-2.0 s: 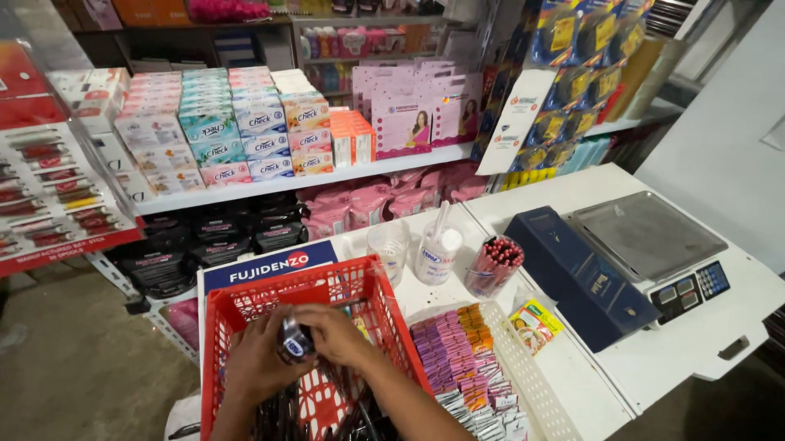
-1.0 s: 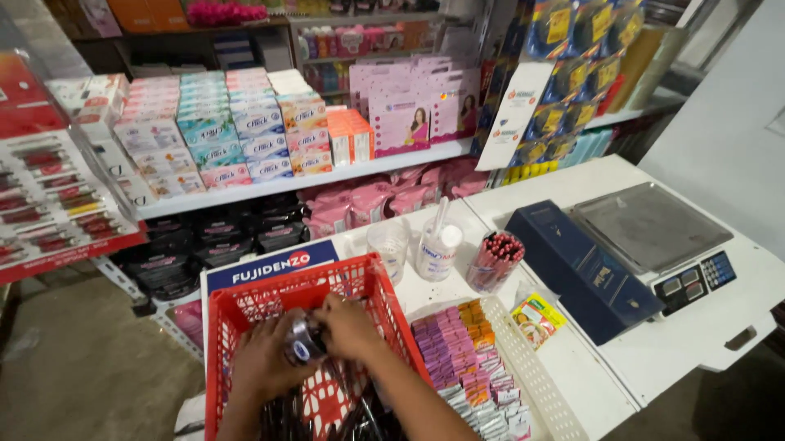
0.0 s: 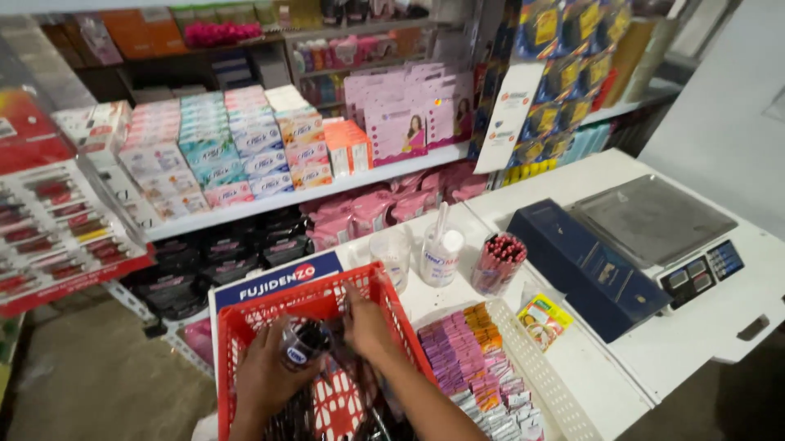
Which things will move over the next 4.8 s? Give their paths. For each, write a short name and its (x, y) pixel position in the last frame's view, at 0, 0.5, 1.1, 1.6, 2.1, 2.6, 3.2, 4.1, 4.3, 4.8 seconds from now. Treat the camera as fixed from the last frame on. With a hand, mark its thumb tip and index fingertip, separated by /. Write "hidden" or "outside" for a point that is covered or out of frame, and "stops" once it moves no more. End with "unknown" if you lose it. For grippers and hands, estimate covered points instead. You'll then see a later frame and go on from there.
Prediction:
black pen: (345, 304) (313, 313) hidden hidden hidden hidden hidden hidden hidden hidden
black pen: hidden hidden hidden (359, 285) (314, 325) hidden hidden hidden hidden hidden
black pen: hidden hidden hidden hidden hidden hidden hidden hidden (353, 318) (323, 311)
right hand: (345, 322)/(348, 299) (330, 304)/(331, 288) (333, 367)/(337, 358) (345, 310)/(366, 261) (318, 309)/(317, 302) (358, 346)/(358, 342) (363, 281)/(369, 264) (318, 363)/(319, 345) (326, 334)/(326, 330) (351, 281)/(356, 268)

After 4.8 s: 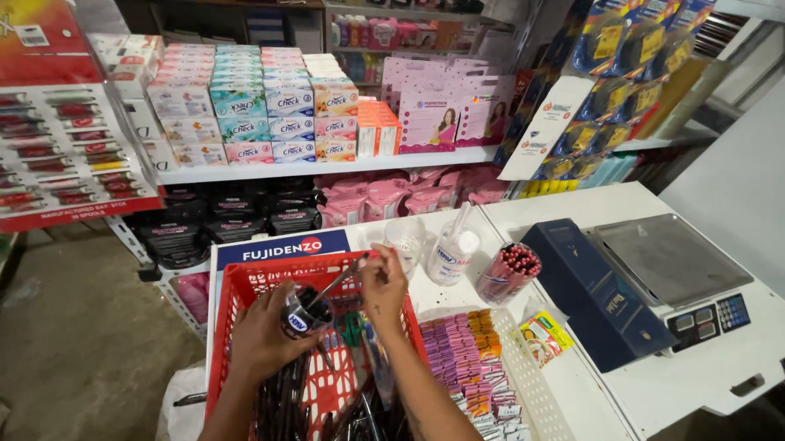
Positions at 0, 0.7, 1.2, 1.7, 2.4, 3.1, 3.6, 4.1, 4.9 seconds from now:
black pen: hidden hidden hidden hidden hidden hidden (350, 287) (341, 285) (320, 302)
left hand: (320, 337)/(289, 280) (319, 343)/(291, 284) (318, 339)/(289, 279) (321, 346)/(296, 283) (321, 350)/(304, 288) (316, 322)/(274, 276) (315, 325)/(278, 276) (320, 338)/(291, 282) (315, 339)/(291, 282)
right hand: (364, 260)/(371, 249) (341, 314)/(336, 288) (344, 301)/(344, 291) (349, 304)/(338, 291) (334, 293)/(334, 283) (303, 347)/(301, 326) (341, 303)/(354, 253) (335, 290)/(355, 252) (315, 302)/(318, 289)

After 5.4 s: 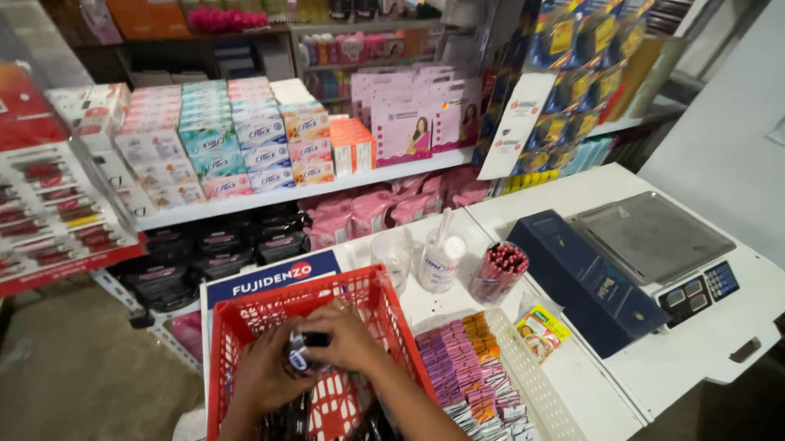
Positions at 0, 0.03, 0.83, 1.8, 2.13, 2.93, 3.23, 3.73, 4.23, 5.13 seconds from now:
clear plastic HBW jar of black pens: (303, 353) (302, 353) (309, 354) (270, 329) (262, 328) (269, 328) (269, 332) (267, 332) (258, 333) (216, 333)
left hand: (316, 376)/(296, 315) (316, 375)/(296, 316) (315, 380)/(306, 316) (216, 328)/(258, 310) (209, 332)/(250, 308) (204, 332)/(231, 299) (208, 333)/(230, 301) (212, 324)/(243, 303) (195, 336)/(232, 303) (170, 345)/(204, 314)
right hand: (306, 355)/(300, 331) (304, 357)/(299, 332) (309, 361)/(309, 334) (298, 324)/(296, 311) (300, 331)/(292, 320) (287, 337)/(287, 310) (289, 345)/(290, 317) (300, 326)/(298, 315) (333, 320)/(324, 325) (311, 384)/(316, 376)

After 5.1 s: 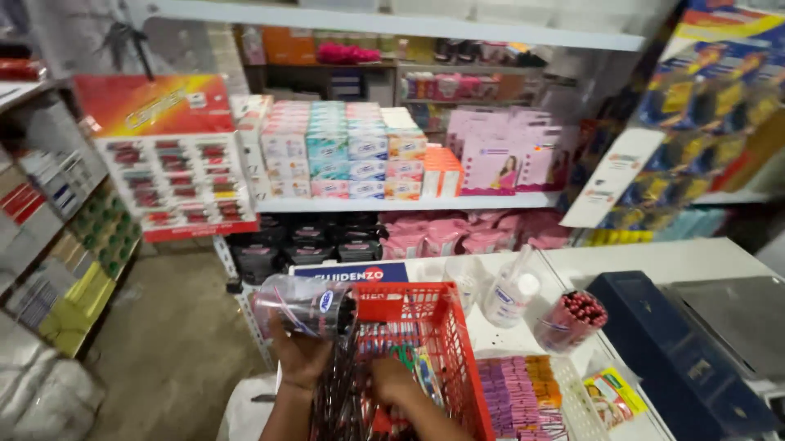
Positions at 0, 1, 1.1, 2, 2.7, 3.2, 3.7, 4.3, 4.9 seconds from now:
clear plastic HBW jar of black pens: (305, 307) (297, 306) (295, 302) (308, 304) (321, 302) (316, 309) (316, 301) (325, 300) (343, 302)
black pen: hidden (389, 306) (393, 286) (357, 294) hidden hidden hidden hidden hidden
black pen: hidden hidden hidden hidden hidden hidden (402, 293) (370, 309) hidden
left hand: (271, 308)/(299, 289) (255, 309)/(290, 279) (248, 310)/(290, 274) (261, 314)/(301, 279) (276, 304)/(311, 279) (273, 305)/(308, 280) (280, 299)/(313, 280) (290, 301)/(336, 286) (308, 301)/(349, 289)
right hand: (365, 379)/(370, 374) (410, 299)/(407, 294) (430, 283)/(429, 276) (369, 291)/(369, 286) (353, 327)/(352, 320) (383, 369)/(382, 363) (396, 299)/(390, 284) (375, 317)/(373, 300) (381, 313)/(378, 305)

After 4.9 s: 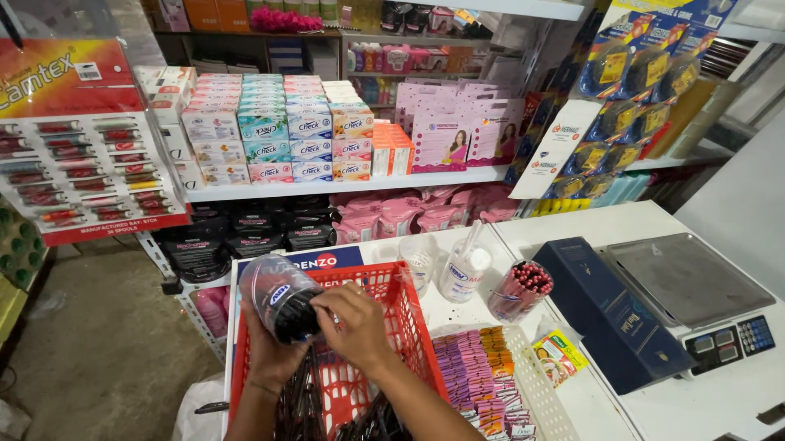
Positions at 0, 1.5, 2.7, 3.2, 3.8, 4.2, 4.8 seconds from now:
clear plastic HBW jar of black pens: (282, 298) (267, 301) (278, 303) (277, 301) (257, 302) (255, 298) (260, 296)
left hand: (241, 302)/(289, 283) (224, 307)/(267, 278) (238, 298)/(283, 280) (235, 300)/(279, 279) (211, 310)/(258, 278) stops
right hand: (322, 308)/(317, 300) (304, 333)/(291, 311) (296, 330)/(298, 316) (309, 319)/(311, 305) (322, 376)/(330, 364) (316, 365)/(317, 341) (352, 289)/(365, 277)

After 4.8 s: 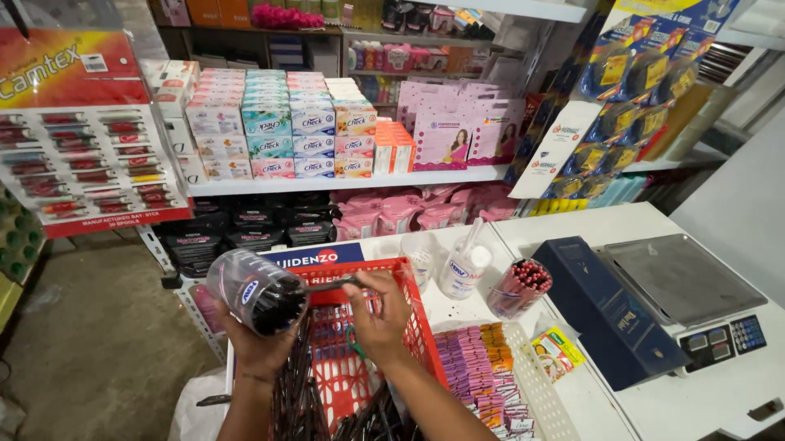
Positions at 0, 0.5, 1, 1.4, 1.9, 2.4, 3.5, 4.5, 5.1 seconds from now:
clear plastic HBW jar of black pens: (258, 292) (266, 292) (275, 296) (269, 295) (261, 293) (253, 289) (275, 293) (260, 296) (269, 294)
black pen: (331, 284) (307, 291) hidden hidden hidden hidden hidden hidden hidden
black pen: hidden hidden hidden hidden hidden hidden hidden (324, 323) (314, 295)
left hand: (212, 303)/(257, 273) (224, 300)/(270, 273) (236, 291)/(279, 275) (224, 299)/(273, 274) (216, 300)/(262, 273) (206, 300)/(257, 269) (235, 293)/(279, 275) (213, 303)/(267, 275) (225, 301)/(271, 276)
right hand: (351, 286)/(363, 274) (317, 303)/(317, 296) (305, 314)/(310, 295) (323, 301)/(325, 294) (296, 395)/(315, 351) (341, 318)/(327, 285) (303, 315)/(304, 309) (327, 337)/(337, 327) (323, 305)/(328, 286)

